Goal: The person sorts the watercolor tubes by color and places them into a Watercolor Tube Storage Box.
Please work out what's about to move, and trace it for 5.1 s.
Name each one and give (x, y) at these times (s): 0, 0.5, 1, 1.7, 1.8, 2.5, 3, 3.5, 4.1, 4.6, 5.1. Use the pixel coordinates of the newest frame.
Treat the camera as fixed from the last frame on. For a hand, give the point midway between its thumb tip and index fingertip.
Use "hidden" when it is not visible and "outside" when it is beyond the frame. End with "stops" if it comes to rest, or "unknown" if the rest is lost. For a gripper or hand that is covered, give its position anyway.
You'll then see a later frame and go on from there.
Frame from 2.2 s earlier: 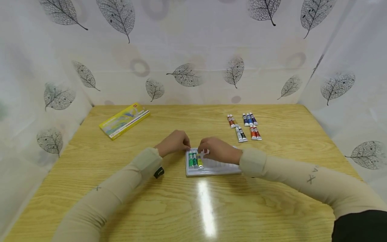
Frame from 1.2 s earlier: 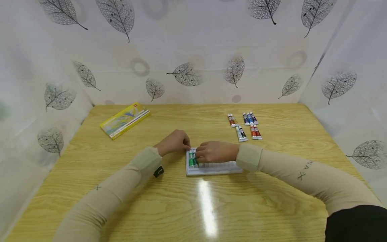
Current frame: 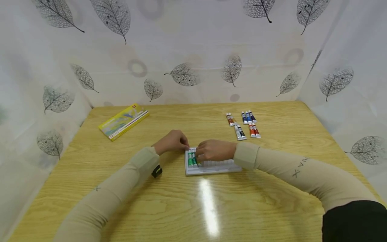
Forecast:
reddish-brown watercolor tube: (229, 120) (229, 120) (229, 120) (229, 120) (229, 120) (230, 120) (227, 120) (225, 121) (224, 121) (225, 119) (217, 131)
right hand: (200, 161) (199, 159) (208, 144) (237, 115) (237, 115) (229, 121) (226, 123) (225, 123) (223, 123) (225, 121) (218, 129)

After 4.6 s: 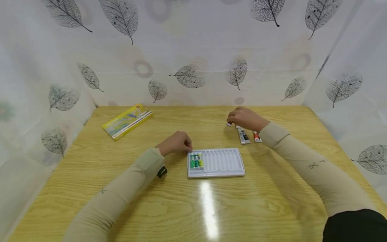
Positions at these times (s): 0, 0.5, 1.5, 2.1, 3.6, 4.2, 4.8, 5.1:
reddish-brown watercolor tube: (230, 122) (222, 134) hidden (205, 162) stops
right hand: (230, 124) (222, 132) (206, 161) (205, 162) (204, 160) stops

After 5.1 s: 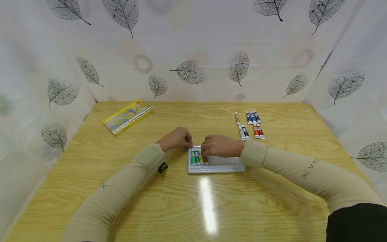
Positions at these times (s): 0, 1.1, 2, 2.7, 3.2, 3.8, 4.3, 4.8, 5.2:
ochre watercolor tube: (237, 118) (237, 118) (237, 118) (237, 118) (237, 118) (237, 119) (235, 120) (232, 119) (223, 131)
right hand: (205, 155) (206, 160) (208, 152) (229, 117) (237, 114) (234, 121) (233, 122) (232, 121) (223, 131)

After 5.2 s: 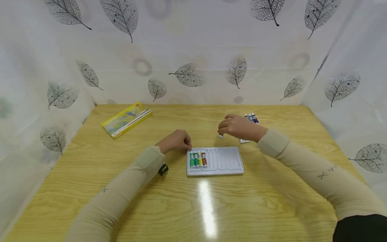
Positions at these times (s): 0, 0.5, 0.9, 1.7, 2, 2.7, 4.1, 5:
ochre watercolor tube: (221, 133) (211, 155) (208, 161) stops
right hand: (222, 133) (211, 155) (208, 162) (209, 160) (209, 162) stops

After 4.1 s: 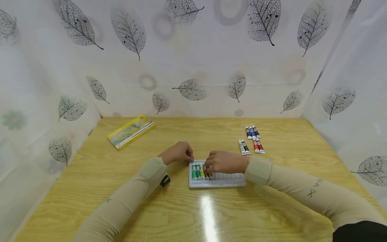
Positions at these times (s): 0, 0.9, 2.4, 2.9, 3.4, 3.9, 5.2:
right hand: (210, 172) (208, 172) (209, 175) (211, 169) (224, 145) (239, 137) (235, 148)

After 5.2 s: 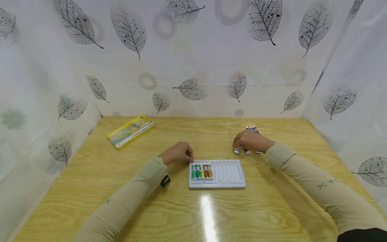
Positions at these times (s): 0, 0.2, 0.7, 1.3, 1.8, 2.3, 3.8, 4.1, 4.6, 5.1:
white watercolor tube: (236, 148) (237, 148) (236, 148) (230, 148) (220, 163) (215, 171) stops
right hand: (235, 148) (235, 148) (235, 149) (229, 147) (219, 161) (215, 169) stops

